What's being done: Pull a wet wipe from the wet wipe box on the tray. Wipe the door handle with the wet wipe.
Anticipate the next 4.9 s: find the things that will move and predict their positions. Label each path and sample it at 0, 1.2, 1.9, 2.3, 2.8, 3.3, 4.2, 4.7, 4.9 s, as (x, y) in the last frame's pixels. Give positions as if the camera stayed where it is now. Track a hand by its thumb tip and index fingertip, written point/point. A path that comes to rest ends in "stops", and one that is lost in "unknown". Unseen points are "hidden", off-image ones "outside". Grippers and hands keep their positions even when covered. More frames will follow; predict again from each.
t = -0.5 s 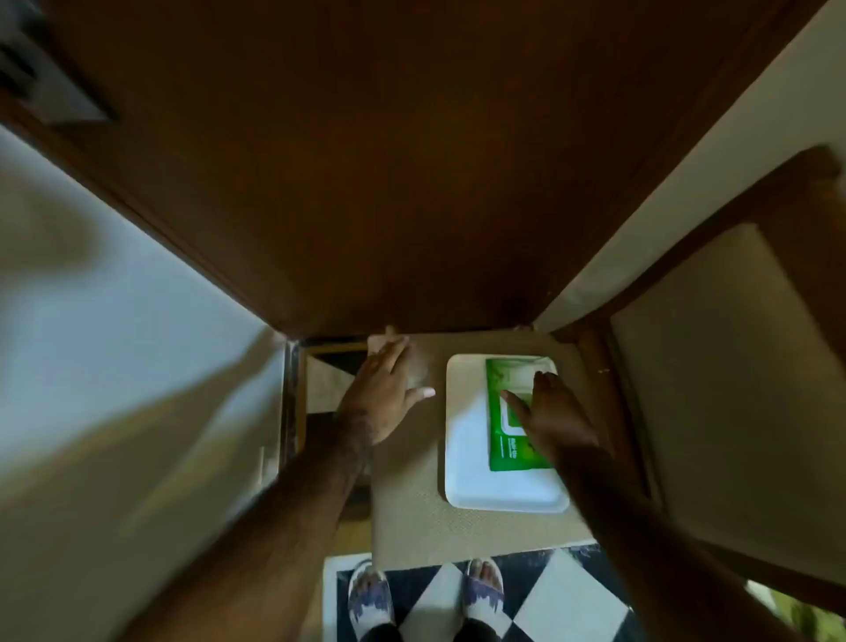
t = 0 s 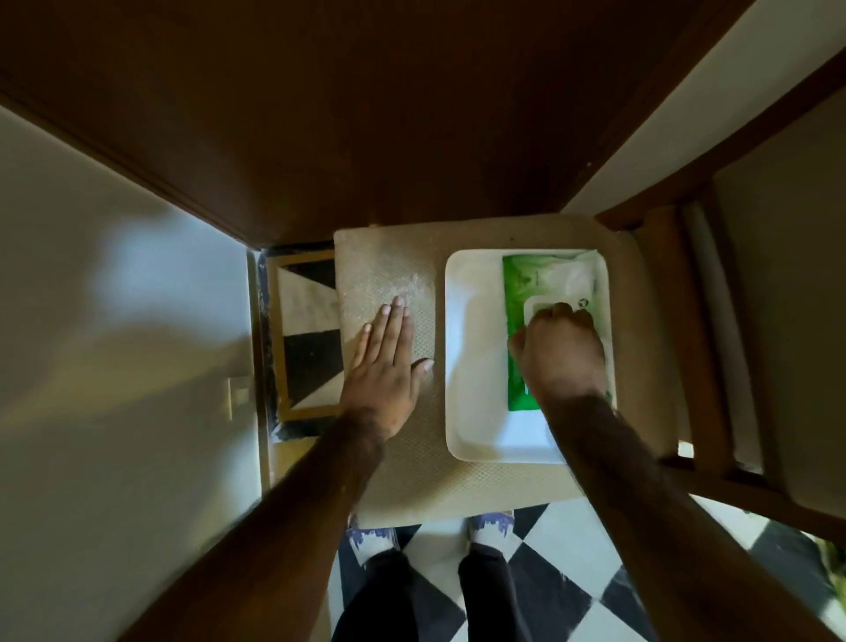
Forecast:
white wet wipe: hidden (529, 306) (511, 286) hidden hidden hidden hidden hidden hidden
left hand: (427, 357)/(404, 309) (525, 310)/(515, 299) (502, 324)/(497, 297) unknown
right hand: (525, 331)/(549, 336) (566, 345)/(565, 330) (513, 274)/(506, 291) unknown

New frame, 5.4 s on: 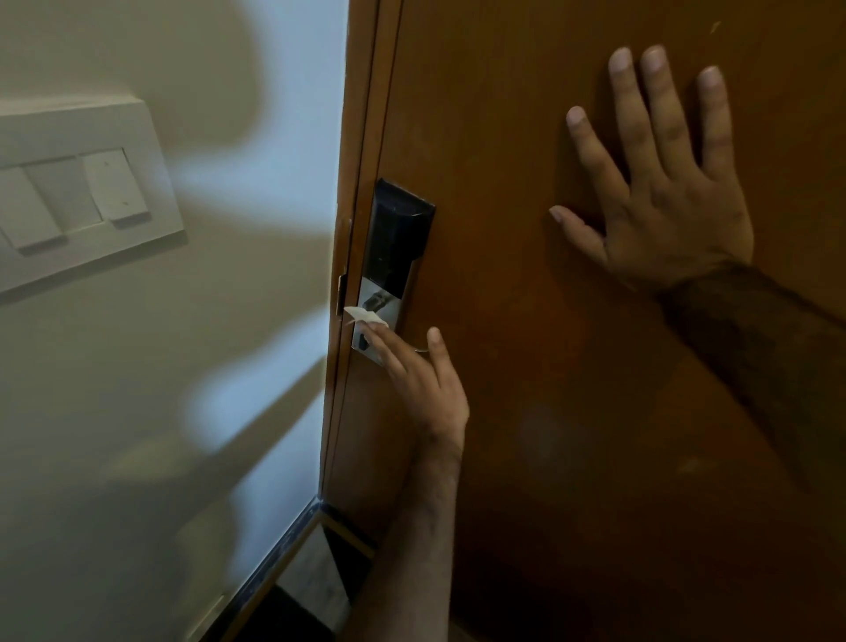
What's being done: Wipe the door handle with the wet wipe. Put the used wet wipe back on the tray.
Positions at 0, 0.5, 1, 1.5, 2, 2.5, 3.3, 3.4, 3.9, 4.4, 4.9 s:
white wet wipe: (366, 318) (367, 312) (365, 307) (371, 306) (380, 333) (399, 328) (391, 346) (391, 359) (409, 363) (464, 415) outside
left hand: (435, 328)/(372, 316) (432, 331)/(374, 315) (430, 325)/(370, 311) (433, 329)/(377, 311) (452, 354)/(396, 322) (469, 342)/(397, 328) (391, 346)/(384, 333) (386, 361)/(380, 346) (399, 364)/(391, 351) (432, 409)/(453, 405) outside/(471, 617)
right hand: (565, 200)/(593, 88) (566, 198)/(597, 89) (567, 196)/(596, 88) (567, 196)/(595, 88) (568, 195)/(599, 88) (568, 194)/(599, 86) (567, 195)/(594, 90) (566, 197)/(595, 90) (452, 314)/(473, 288) (496, 397)/(489, 385) outside

